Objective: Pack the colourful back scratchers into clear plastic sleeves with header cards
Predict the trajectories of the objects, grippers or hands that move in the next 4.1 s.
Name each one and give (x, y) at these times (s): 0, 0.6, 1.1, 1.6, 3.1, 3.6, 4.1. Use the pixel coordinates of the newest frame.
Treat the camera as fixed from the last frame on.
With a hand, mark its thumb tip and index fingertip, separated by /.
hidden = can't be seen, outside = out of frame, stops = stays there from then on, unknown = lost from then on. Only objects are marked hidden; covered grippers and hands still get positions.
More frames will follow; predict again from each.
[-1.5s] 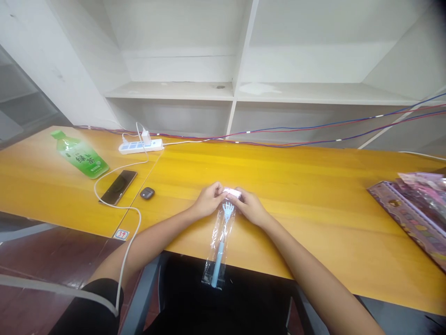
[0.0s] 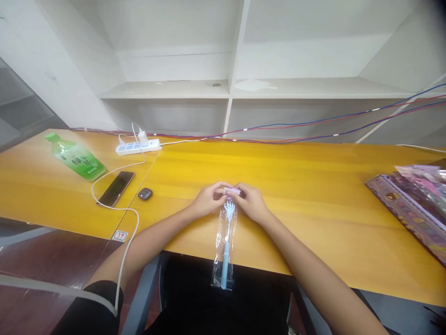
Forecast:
blue back scratcher in clear sleeve with header card: (226, 239) (226, 238) (226, 237) (224, 185) outside hidden hidden
bunch of sleeved colourful back scratchers: (424, 187) (424, 187) (424, 187) (424, 187) (424, 187) outside outside
left hand: (229, 197)/(232, 188) (228, 197)/(232, 187) (229, 196)/(230, 187) (210, 174)/(210, 170) (217, 186)/(221, 185) (217, 188)/(220, 186) (218, 190)/(222, 188)
right hand: (228, 192)/(232, 195) (234, 186)/(237, 198) (235, 185)/(244, 198) (228, 199)/(230, 196) (438, 221)/outside (444, 207)/outside (442, 221)/outside

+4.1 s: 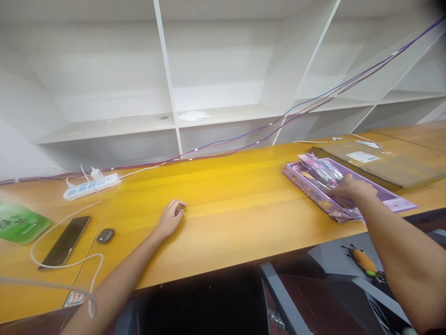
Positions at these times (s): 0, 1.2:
bunch of sleeved colourful back scratchers: (325, 174) (284, 144)
right hand: (325, 190)/(348, 180) (290, 167)/(319, 150)

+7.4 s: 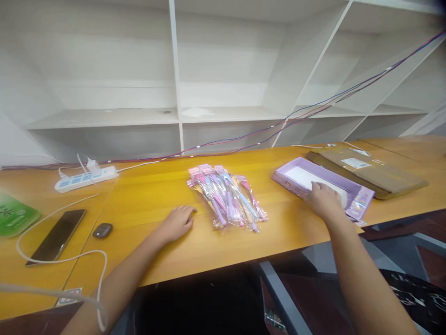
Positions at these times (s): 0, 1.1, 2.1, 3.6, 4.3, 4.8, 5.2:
bunch of sleeved colourful back scratchers: (226, 196) (224, 199) (226, 197) (250, 189) (250, 189) (240, 186) (200, 184)
pink back scratcher: hidden hidden hidden (215, 199) (181, 226) (178, 247) (177, 271)
clear plastic sleeve: hidden hidden hidden (214, 197) (178, 224) (184, 242) (185, 264)
pink header card: hidden hidden hidden (203, 176) (174, 190) (208, 216) (221, 250)
purple patterned box tray: (321, 188) (299, 192) stops
left hand: (191, 218)/(197, 214) (189, 216)/(195, 215) (182, 215)/(190, 211) (183, 202)/(185, 202) (182, 197)/(180, 198) (198, 229)/(202, 229) (203, 262)/(209, 262)
right hand: (302, 192)/(307, 184) (228, 188)/(231, 177) (211, 186)/(208, 176) (212, 190)/(209, 188) (203, 190)/(200, 189) (241, 185)/(250, 174) (199, 186)/(210, 173)

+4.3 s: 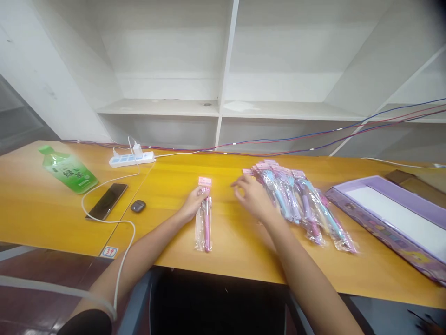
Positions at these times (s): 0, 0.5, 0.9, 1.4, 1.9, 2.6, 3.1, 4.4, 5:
bunch of sleeved colourful back scratchers: (296, 200) (279, 193) (232, 182) (176, 169) stops
pink back scratcher: (206, 220) (203, 239) (200, 263) (190, 256) (199, 231) (199, 236) (208, 244) (203, 243) (203, 243)
clear plastic sleeve: (203, 216) (209, 236) (208, 259) (200, 254) (199, 227) (198, 232) (205, 239) (201, 238) (201, 239)
pink header card: (205, 182) (241, 218) (251, 259) (236, 255) (220, 197) (217, 198) (218, 200) stops
left hand: (212, 191)/(209, 192) (227, 229)/(231, 230) (229, 265)/(234, 267) (205, 258)/(216, 267) (220, 205)/(220, 203) (220, 203)/(219, 197) (222, 211)/(218, 193) (218, 211)/(222, 190) (219, 214)/(223, 189)
right hand: (236, 188)/(232, 186) (281, 193)/(295, 183) (229, 183)/(244, 172) (188, 162)/(196, 152) (229, 191)/(229, 191) (220, 205)/(220, 201) (222, 203)/(220, 202) (231, 195)/(226, 195) (225, 199)/(225, 201)

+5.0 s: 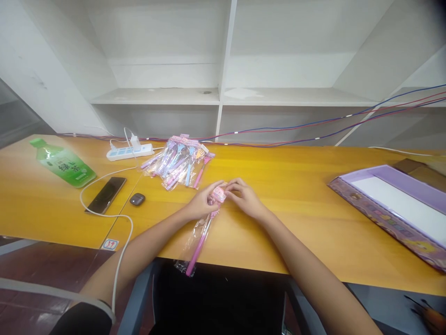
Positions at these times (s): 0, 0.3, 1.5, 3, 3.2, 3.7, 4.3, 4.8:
pink back scratcher: (203, 235) (203, 235) (201, 244) (206, 230) (211, 227) (220, 204) (242, 180) (241, 182)
clear plastic sleeve: (201, 231) (200, 230) (198, 240) (202, 224) (207, 220) (218, 198) (244, 175) (244, 176)
pink header card: (219, 195) (219, 194) (238, 180) (233, 185) (226, 186) (210, 189) (190, 193) (190, 193)
left hand: (219, 206)/(223, 181) (218, 206)/(223, 180) (217, 215)/(234, 202) (216, 196)/(218, 177) (217, 191)/(214, 173) (217, 188)/(215, 172) (221, 194)/(220, 189) (218, 194)/(228, 193)
right hand: (225, 191)/(224, 193) (226, 189)/(226, 192) (241, 175)/(243, 182) (234, 185)/(230, 189) (221, 196)/(224, 201) (218, 200)/(219, 202) (239, 177)/(244, 183) (239, 178)/(243, 184)

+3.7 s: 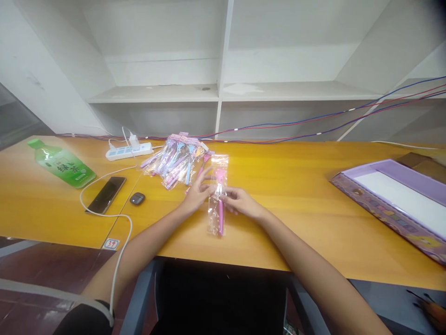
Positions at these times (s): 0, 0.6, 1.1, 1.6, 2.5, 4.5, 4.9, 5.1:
pink back scratcher: (220, 202) (242, 178) (241, 179) (244, 177) (242, 175) (226, 188) (222, 179) (229, 196)
clear plastic sleeve: (217, 196) (244, 172) (244, 174) (248, 171) (251, 170) (298, 177) (306, 184) (306, 184)
pink header card: (210, 187) (190, 191) stops
left hand: (217, 186)/(215, 170) (221, 192)/(220, 187) (218, 192)/(228, 190) (222, 197)/(222, 197) (215, 186)/(214, 184) (202, 178)/(199, 179) (202, 178)/(196, 181) (222, 195)/(221, 200)
right hand: (218, 198)/(219, 200) (239, 174)/(245, 180) (239, 176)/(243, 182) (244, 173)/(249, 180) (256, 164)/(252, 173) (299, 176)/(298, 172) (246, 173)/(242, 167) (244, 173)/(242, 167)

